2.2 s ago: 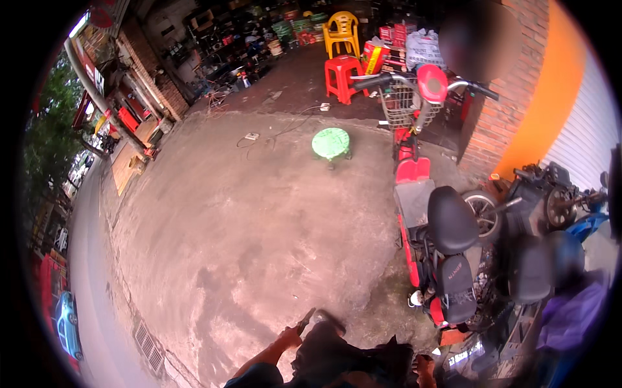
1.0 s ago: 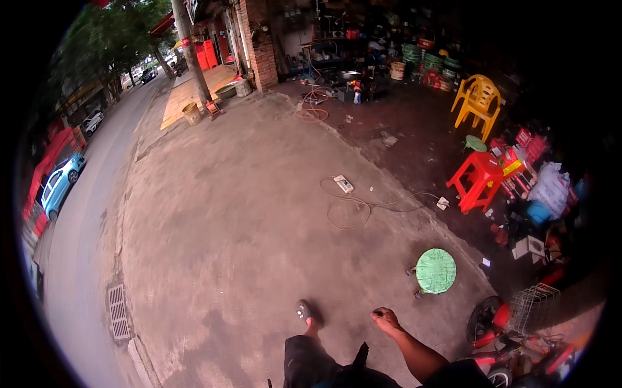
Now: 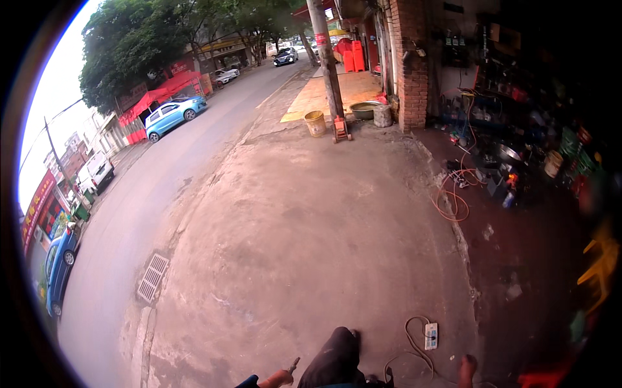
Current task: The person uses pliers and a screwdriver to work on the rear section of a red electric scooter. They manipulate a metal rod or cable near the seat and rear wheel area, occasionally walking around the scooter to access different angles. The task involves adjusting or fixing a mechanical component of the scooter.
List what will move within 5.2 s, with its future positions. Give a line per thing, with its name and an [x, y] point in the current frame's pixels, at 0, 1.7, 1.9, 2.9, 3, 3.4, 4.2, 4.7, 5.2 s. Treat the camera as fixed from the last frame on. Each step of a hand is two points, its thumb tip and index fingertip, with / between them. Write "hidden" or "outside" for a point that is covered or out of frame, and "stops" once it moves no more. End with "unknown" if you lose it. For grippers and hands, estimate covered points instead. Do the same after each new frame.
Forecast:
yellow and green handled pliers: [294, 367] [478, 171] [490, 169] [509, 178] [512, 179] [523, 179] [563, 240] [552, 279] outside
long screwdriver with red and black handle: hidden hidden hidden hidden hidden [520, 172] [545, 205] [526, 239] [425, 313]
left hand: [288, 382]/[288, 379] [476, 173]/[474, 174] [492, 170]/[488, 171] [513, 178]/[509, 175] [519, 180]/[513, 178] [526, 178]/[524, 180] [559, 229]/[557, 233] [547, 274]/[545, 278] [440, 368]/[434, 370]
right hand: [460, 360]/[459, 361] [519, 223]/[519, 226] [529, 210]/[528, 213] [521, 192]/[521, 193] [525, 189]/[526, 190] [527, 174]/[524, 174] [544, 193]/[542, 202] [523, 221]/[518, 232] [424, 291]/[416, 295]

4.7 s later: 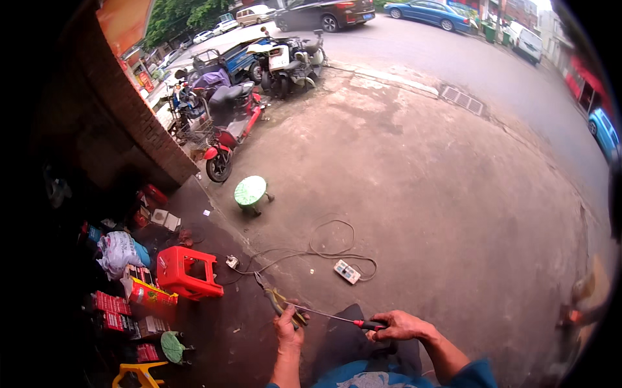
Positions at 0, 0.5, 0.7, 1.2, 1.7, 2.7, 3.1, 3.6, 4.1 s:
yellow and green handled pliers: [278, 301] [340, 163] [348, 127] [316, 106] [286, 87] [263, 70] [258, 71] stops
long screwdriver with red and black handle: [354, 322] [401, 180] [402, 137] [353, 91] [315, 76] [281, 60] [276, 56] [262, 66] [259, 67]
left hand: [291, 305]/[291, 301] [352, 173]/[353, 172] [356, 135]/[357, 136] [329, 108]/[329, 109] [295, 87]/[295, 87] [271, 69]/[271, 69] [263, 68]/[261, 70] [261, 70]/[260, 73] [259, 70]/[258, 73]
right hand: [374, 337]/[371, 329] [419, 181]/[419, 185] [420, 128]/[417, 134] [362, 80]/[364, 86] [321, 66]/[323, 70] [285, 53]/[286, 56] [280, 49]/[280, 51] [264, 59]/[266, 61] [260, 62]/[261, 63]

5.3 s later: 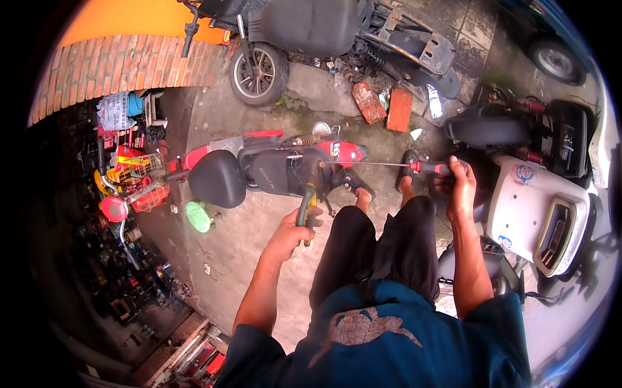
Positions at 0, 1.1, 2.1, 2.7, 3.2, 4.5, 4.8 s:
yellow and green handled pliers: [309, 199] [306, 200] [307, 200] [308, 200] [308, 200] [311, 203] [322, 202]
left hand: [309, 235]/[319, 212] [304, 235]/[315, 215] [305, 236]/[315, 214] [305, 236]/[315, 215] [305, 236]/[315, 216] [313, 238]/[319, 213] [325, 232]/[329, 208]
right hand: [454, 157]/[450, 162] [453, 158]/[449, 163] [453, 156]/[449, 163] [453, 157]/[449, 165] [453, 156]/[449, 164] [449, 162]/[451, 184] [444, 166]/[447, 181]

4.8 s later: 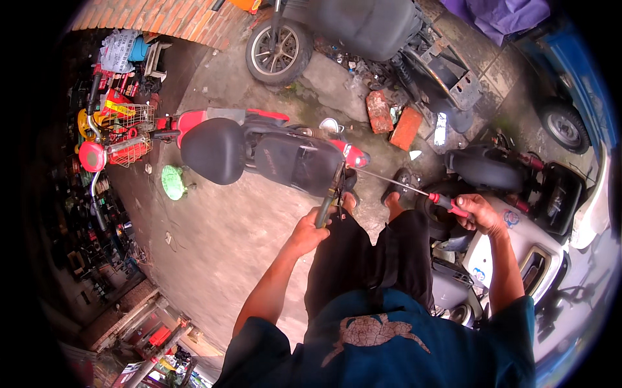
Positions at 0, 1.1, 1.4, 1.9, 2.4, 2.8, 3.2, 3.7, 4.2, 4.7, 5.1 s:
long screwdriver with red and black handle: [428, 195] [430, 199] [430, 199] [432, 198] [435, 187] [432, 194] [434, 189] [435, 181] [434, 185] [433, 191] [434, 183]
left hand: [326, 233]/[334, 209] [327, 229]/[327, 225] stops
right hand: [460, 198]/[456, 212] [459, 194]/[451, 197] [447, 212]/[445, 205] [460, 209]/[452, 207] [473, 191]/[466, 200] [470, 197]/[457, 200] [466, 198]/[463, 183] [470, 186]/[467, 182] [468, 188]/[467, 184] [456, 198]/[463, 203] [473, 179]/[466, 189]

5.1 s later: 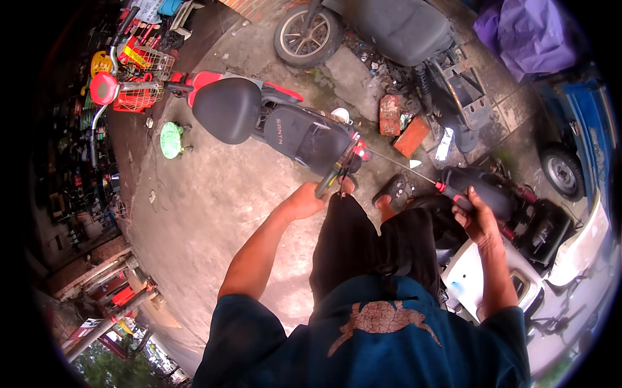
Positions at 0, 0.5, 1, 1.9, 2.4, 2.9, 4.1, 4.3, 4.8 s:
right hand: [471, 186]/[463, 195] [469, 196]/[467, 197] [474, 193]/[465, 196] [475, 191]/[469, 187] [470, 193]/[466, 192] [471, 192]/[467, 190] [477, 191]/[478, 181] [472, 190]/[472, 185] [483, 185]/[474, 187]

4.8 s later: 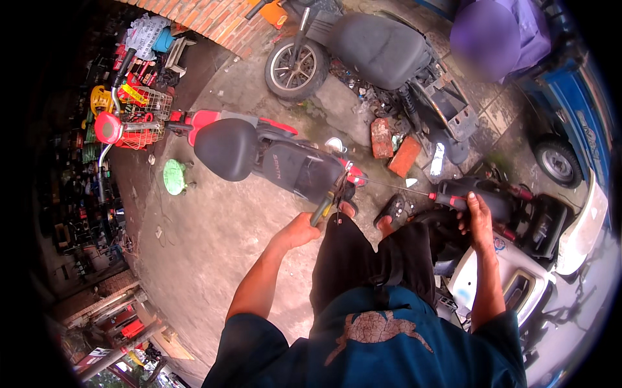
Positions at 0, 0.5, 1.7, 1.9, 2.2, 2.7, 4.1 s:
yellow and green handled pliers: [328, 201] [328, 201] [327, 198] [326, 200] [324, 201] [330, 173] [317, 220]
long screwdriver with red and black handle: [429, 195] [429, 197] [427, 199] [422, 201] [422, 203] [422, 202] [423, 223]
left hand: [317, 234]/[319, 232] [318, 235]/[320, 232] [313, 231]/[314, 228] [320, 234]/[320, 231] [317, 234]/[319, 231] [320, 207]/[327, 194] [320, 253]/[324, 235]
right hand: [471, 195]/[463, 198] [471, 195]/[470, 191] [462, 208]/[462, 201] [456, 205]/[455, 204] [455, 209]/[454, 209] [457, 208]/[455, 208] [471, 231]/[468, 230]

